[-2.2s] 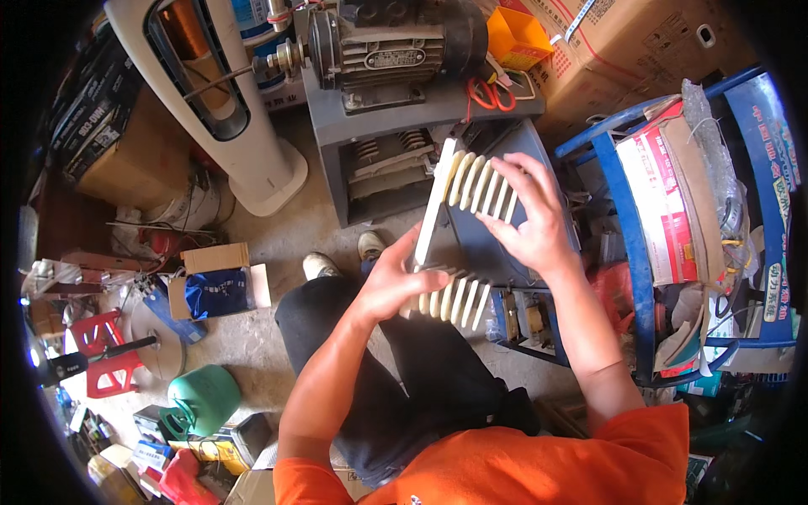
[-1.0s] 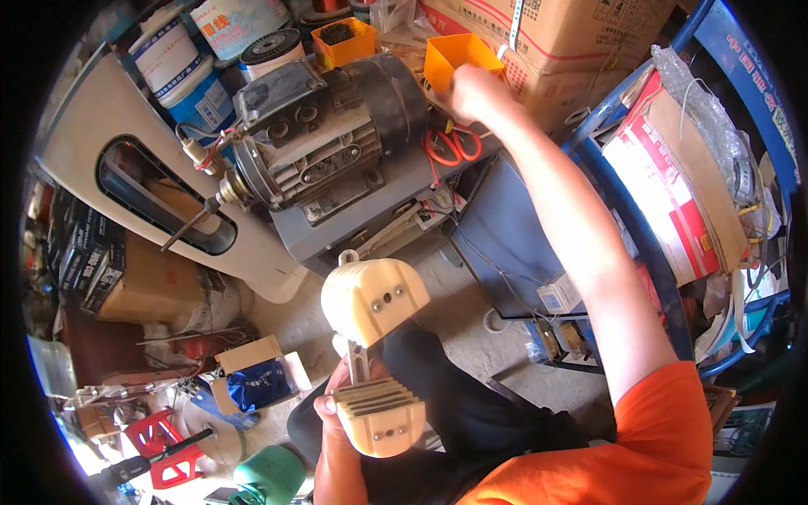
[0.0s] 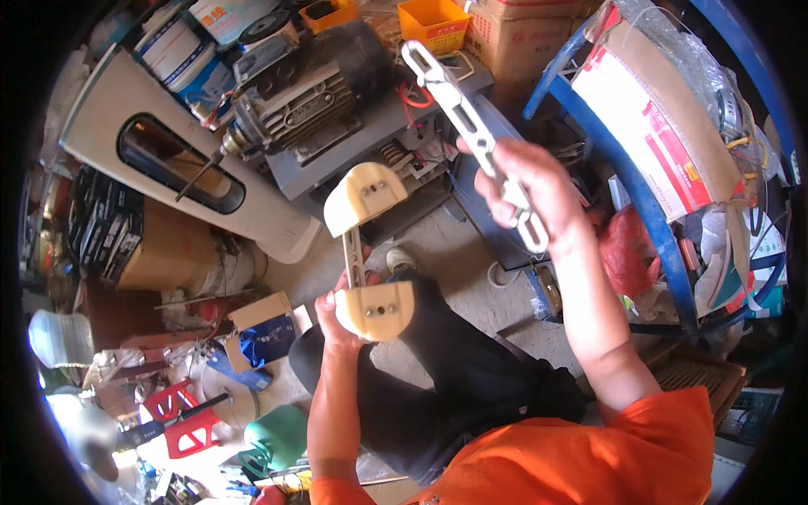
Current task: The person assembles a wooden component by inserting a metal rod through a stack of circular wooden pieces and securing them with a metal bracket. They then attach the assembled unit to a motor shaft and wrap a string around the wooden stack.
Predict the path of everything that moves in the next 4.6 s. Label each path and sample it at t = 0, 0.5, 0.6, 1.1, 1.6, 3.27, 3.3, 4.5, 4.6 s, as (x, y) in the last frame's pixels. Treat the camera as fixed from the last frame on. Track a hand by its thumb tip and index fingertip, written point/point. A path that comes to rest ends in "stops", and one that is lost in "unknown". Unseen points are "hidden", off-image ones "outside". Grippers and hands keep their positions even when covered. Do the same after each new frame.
cream stepped winding block: (365, 197) (383, 194) (385, 194) (398, 193) (446, 196) (484, 227) (484, 228) (276, 283) (277, 284)
cream stepped winding block: (375, 311) (409, 302) (413, 301) (422, 299) (456, 297) (493, 295) (493, 296) (321, 333) (321, 333)
slotted bar with two pins: (355, 259) (371, 256) (372, 256) (381, 251) (427, 255) (483, 261) (483, 262) (305, 297) (306, 299)
slotted bar with two pins: (477, 143) (458, 224) (451, 227) (457, 235) (498, 245) (511, 255) (511, 255) (278, 327) (278, 328)
assembled ribbed coil winding mold: (401, 160) (401, 160) (401, 160) (401, 160) (401, 160) (390, 177) (390, 180) (376, 186) (375, 184)
left hand: (329, 295)/(365, 252) (368, 292)/(380, 247) (373, 293)/(383, 248) (386, 288)/(390, 246) (424, 269)/(441, 249) (381, 201)/(368, 155) (383, 205)/(370, 158) (282, 339)/(282, 301) (284, 341)/(285, 304)
right hand: (502, 149)/(468, 152) (456, 252)/(461, 216) (450, 256)/(460, 221) (450, 251)/(461, 219) (510, 235)/(453, 242) (515, 270)/(486, 261) (515, 270)/(486, 261) (362, 142)/(371, 148) (360, 132)/(371, 137)

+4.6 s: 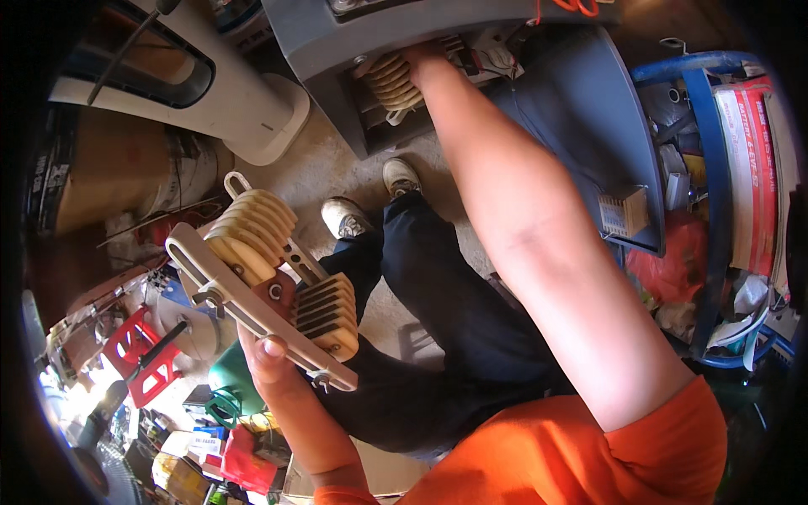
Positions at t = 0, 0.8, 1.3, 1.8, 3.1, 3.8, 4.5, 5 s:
cream stepped winding block: (250, 234) (280, 211) (266, 208) (271, 206) (197, 207) (426, 228) (545, 249) (545, 296)
cream stepped winding block: (326, 317) (347, 299) (341, 296) (347, 295) (303, 270) (479, 343) (535, 359) (533, 389)
slotted bar with two pins: (299, 259) (324, 242) (314, 236) (318, 237) (261, 223) (425, 260) (591, 295) (564, 331)
slotted bar with two pins: (256, 312) (277, 289) (268, 287) (273, 284) (223, 279) (456, 291) (489, 309) (497, 350)
grey metal cabinet door: (587, 136) (587, 136) (587, 136) (587, 136) (464, 88) (482, 126) stops
left hand: (274, 350)/(260, 257) (302, 325)/(281, 245) (290, 316)/(280, 242) (295, 315)/(280, 238) (194, 284)/(252, 209) (462, 308)/(425, 229) (509, 313)/(483, 248) (525, 383)/(487, 327)
right hand: (402, 6)/(410, 18) (359, 84)/(371, 67) (380, 62)/(388, 54) (356, 55)/(359, 52) (394, 73)/(411, 78) (520, 375)/(466, 218) (604, 324)/(555, 262) (581, 270)/(536, 294)

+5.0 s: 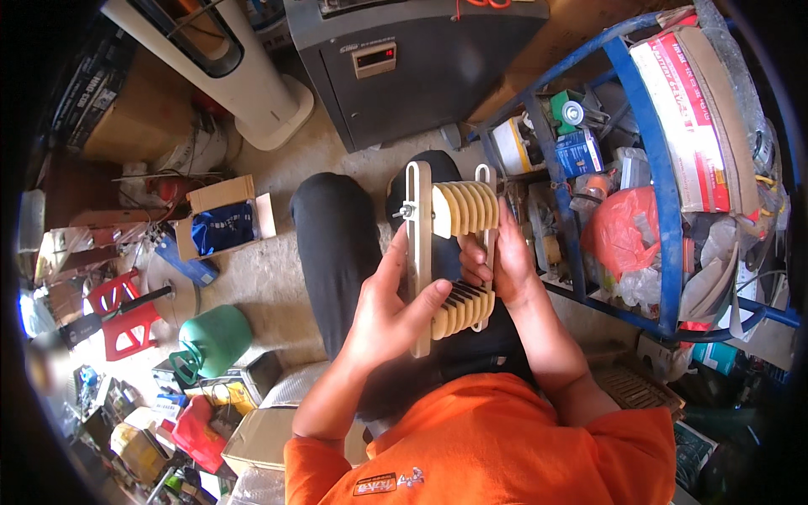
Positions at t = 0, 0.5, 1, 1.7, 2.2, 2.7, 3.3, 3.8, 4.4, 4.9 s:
cream stepped winding block: (463, 208) (437, 222) (455, 227) (493, 219) (510, 223) (511, 223) (510, 225) (510, 224) (509, 225) (503, 224)
cream stepped winding block: (460, 309) (446, 312) (462, 324) (488, 323) (493, 333) stops
slotted bar with two pins: (486, 246) (481, 251) (487, 264) (511, 263) (516, 266) stops
slotted bar with two pins: (420, 258) (395, 265) (410, 275) (372, 281) (417, 286) (420, 286) (425, 287) (426, 286) (428, 285) (421, 281)
left hand: (443, 285)/(408, 226) (423, 280)/(391, 238) (431, 289)/(407, 250) (361, 279)/(384, 241) (382, 280)/(448, 249) (387, 279)/(451, 249) (368, 280)/(459, 254) (366, 280)/(461, 255) (372, 277)/(464, 256) (403, 277)/(449, 253)
right hand: (504, 199)/(461, 217) (493, 211)/(451, 230) (496, 213)/(457, 236) (535, 216)/(491, 230) (553, 219)/(491, 230) (555, 218)/(497, 229) (553, 220)/(505, 244) (555, 222)/(501, 232) (556, 222)/(499, 233) (548, 222)/(497, 232)

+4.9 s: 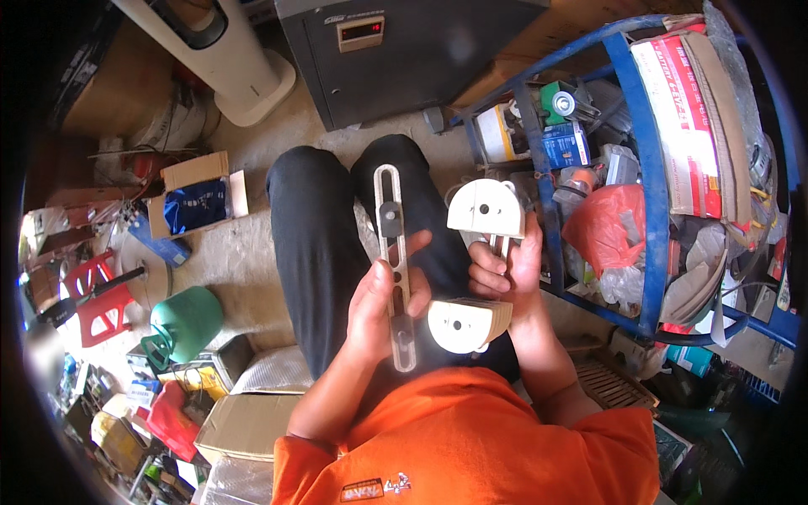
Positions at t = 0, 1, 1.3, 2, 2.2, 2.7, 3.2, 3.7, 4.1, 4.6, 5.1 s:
cream stepped winding block: (486, 210) (391, 231) stops
cream stepped winding block: (467, 324) (404, 294) stops
slotted bar with two pins: (499, 256) (480, 282) (481, 276) (360, 282) stops
slotted bar with two pins: (395, 266) (350, 286) (350, 285) (329, 299) (387, 316) (420, 334) (417, 320) (427, 324) stops
left hand: (375, 262)/(426, 238) (375, 294)/(376, 281) (358, 287)/(372, 268) (294, 296)/(361, 286) (364, 300)/(425, 318) (416, 296)/(437, 358) (412, 280)/(433, 342) (441, 347)/(456, 312) (439, 336)/(455, 310) (446, 340)/(454, 318) (438, 342)/(449, 312)
right hand: (532, 211)/(478, 218) (463, 272)/(459, 233) (482, 253)/(460, 225) (405, 278)/(412, 227) (441, 271)/(406, 248) (471, 318)/(443, 322) (459, 280)/(445, 265) (453, 290)/(452, 270) (446, 293)/(441, 271) (447, 311)/(441, 284) (442, 308)/(437, 288)

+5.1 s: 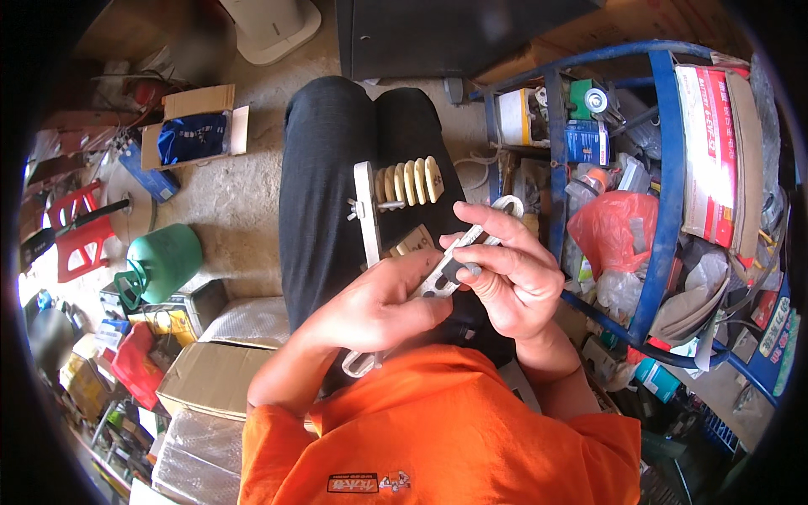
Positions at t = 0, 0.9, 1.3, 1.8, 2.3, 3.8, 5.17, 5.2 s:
slotted bar with two pins: (434, 284) (443, 288) (442, 287) (438, 283) (425, 266) (375, 214) (454, 277) (455, 278)
left hand: (445, 310)/(460, 279) (468, 297)/(455, 297) (466, 303)/(445, 301) (448, 258)/(454, 301) (398, 240)/(436, 294) (329, 178)/(386, 182) (477, 291)/(469, 304) (481, 297)/(472, 303)
right hand: (458, 272)/(458, 249) (469, 281)/(474, 257) (468, 276)/(473, 255) (485, 267)/(502, 221) (481, 232)/(452, 252) (435, 281)/(448, 240) (509, 241)/(521, 203) (506, 250)/(517, 205)

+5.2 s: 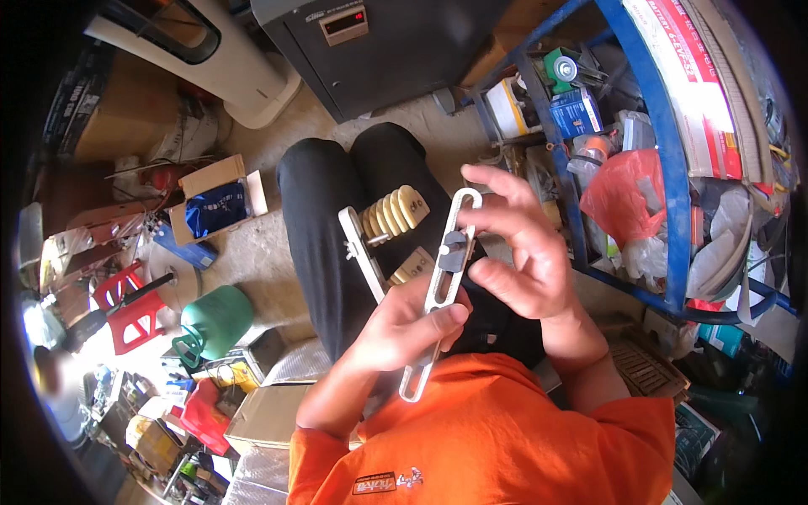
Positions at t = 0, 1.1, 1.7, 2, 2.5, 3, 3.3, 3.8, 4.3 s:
left hand: (465, 307)/(465, 313) (443, 295)/(456, 298) (424, 266)/(454, 291) (425, 266)/(453, 295) (426, 266)/(453, 298) (429, 266)/(452, 299) (429, 265)/(453, 299) (431, 266)/(449, 301) (431, 270)/(456, 296)
right hand: (475, 259)/(469, 215) (447, 269)/(440, 242) (443, 257)/(437, 240) (445, 253)/(437, 238) (445, 255)/(439, 242) (447, 252)/(441, 239) (448, 251)/(445, 240) (449, 250)/(442, 239) (443, 257)/(437, 243)

